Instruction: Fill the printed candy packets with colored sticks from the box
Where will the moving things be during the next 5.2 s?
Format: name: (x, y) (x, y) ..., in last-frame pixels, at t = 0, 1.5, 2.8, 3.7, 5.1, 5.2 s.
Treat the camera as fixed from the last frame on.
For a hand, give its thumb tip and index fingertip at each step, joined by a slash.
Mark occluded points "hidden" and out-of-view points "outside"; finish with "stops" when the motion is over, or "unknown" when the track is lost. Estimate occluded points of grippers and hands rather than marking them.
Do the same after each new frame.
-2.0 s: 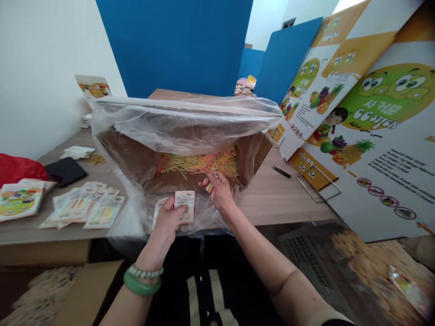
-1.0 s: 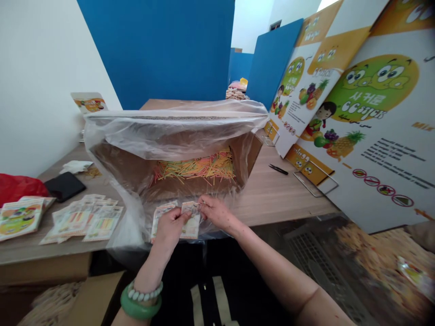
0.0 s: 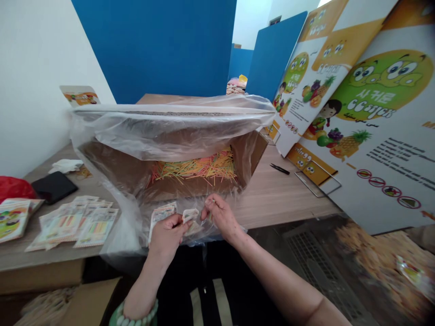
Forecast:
printed candy packet: (192, 224) (185, 217) (64, 215) (85, 221) stops
printed candy packet: (161, 218) (161, 218) (168, 218) (184, 216) (217, 232) (216, 231)
left hand: (193, 220)/(185, 229) (186, 211)/(189, 208) (92, 212)/(84, 207) (191, 214)/(191, 213) (220, 220)/(221, 225) (220, 220)/(221, 225)
right hand: (206, 199)/(207, 206) (194, 212)/(198, 216) (178, 215)/(177, 211) (218, 185)/(214, 184) unknown

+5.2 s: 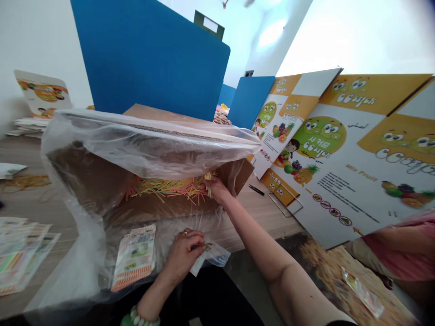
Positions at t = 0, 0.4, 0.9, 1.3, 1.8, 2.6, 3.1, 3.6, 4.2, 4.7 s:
printed candy packet: (200, 259) (188, 236) (196, 232) (169, 232) (177, 250) (181, 246) (178, 240) (181, 246) (190, 240) (185, 202)
bunch of colored candy sticks: (208, 179) (184, 222) (194, 229) (193, 222) (200, 221) (190, 203) (197, 212) (201, 213) (190, 217) hidden
left hand: (205, 246)/(205, 251) (187, 232)/(188, 236) (197, 231)/(199, 217) (176, 225)/(167, 219) (185, 240)/(179, 237) (186, 235)/(181, 231) (183, 232)/(179, 231) (182, 242)/(178, 246) (193, 226)/(189, 227) (188, 194)/(183, 193)
right hand: (201, 180)/(202, 184) (181, 232)/(184, 236) (177, 234)/(178, 236) (186, 227)/(186, 229) (192, 219)/(191, 221) (185, 200)/(184, 202) (193, 206)/(192, 204) (199, 203)/(198, 208) (182, 212)/(181, 218) (201, 185)/(199, 175)

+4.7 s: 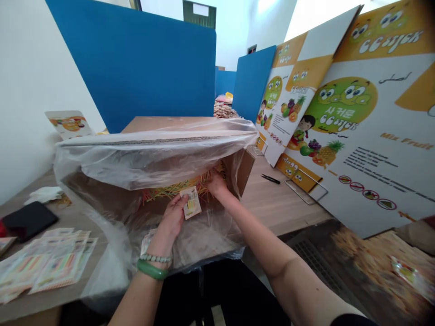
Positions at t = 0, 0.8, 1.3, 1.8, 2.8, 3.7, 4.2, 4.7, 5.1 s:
printed candy packet: (191, 202) (164, 257) (54, 251) (63, 260) stops
printed candy packet: (149, 242) (153, 249) (155, 253) (166, 241) (207, 244) stops
bunch of colored candy sticks: hidden hidden hidden hidden hidden hidden hidden (215, 175) (211, 185)
left hand: (192, 195)/(190, 193) (160, 246)/(162, 241) (54, 249)/(52, 240) unknown
right hand: (207, 183)/(204, 173) (157, 257)/(157, 254) (158, 251)/(168, 235) (176, 233)/(172, 236) (197, 201)/(201, 199) (218, 189)/(218, 187) (214, 186)/(216, 184) (211, 177)/(209, 175) (206, 184)/(206, 186)

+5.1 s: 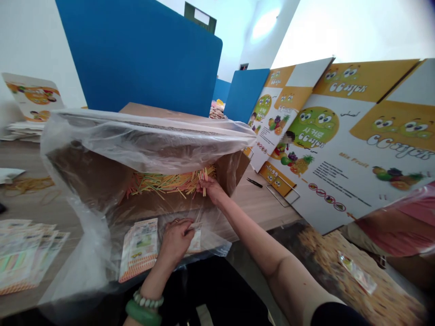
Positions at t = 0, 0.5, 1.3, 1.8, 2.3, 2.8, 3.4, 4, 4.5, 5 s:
printed candy packet: (194, 239) (195, 239) (193, 221) (186, 221) (188, 231) (194, 237) (189, 231) (173, 233) outside outside
printed candy packet: (141, 245) (141, 245) (141, 245) (141, 245) (141, 245) (141, 245) (141, 245) (141, 245) (144, 247) (150, 237)
bunch of colored candy sticks: (204, 181) (206, 180) (199, 200) (194, 215) (210, 208) (206, 203) (187, 215) hidden hidden hidden
left hand: (191, 229)/(197, 226) (191, 229)/(196, 227) (191, 217)/(189, 208) (188, 219)/(181, 218) (189, 228)/(185, 232) (196, 233)/(188, 240) (189, 218)/(187, 217) (176, 220)/(175, 224) (35, 239)/(35, 244) (73, 240)/(71, 235)
right hand: (199, 180)/(199, 182) (201, 182)/(196, 186) (187, 217)/(185, 220) (194, 219)/(191, 221) (207, 201)/(204, 201) (207, 191)/(204, 196) (186, 209)/(183, 214) (177, 229)/(178, 232) (151, 241)/(159, 235) (164, 231)/(163, 230)

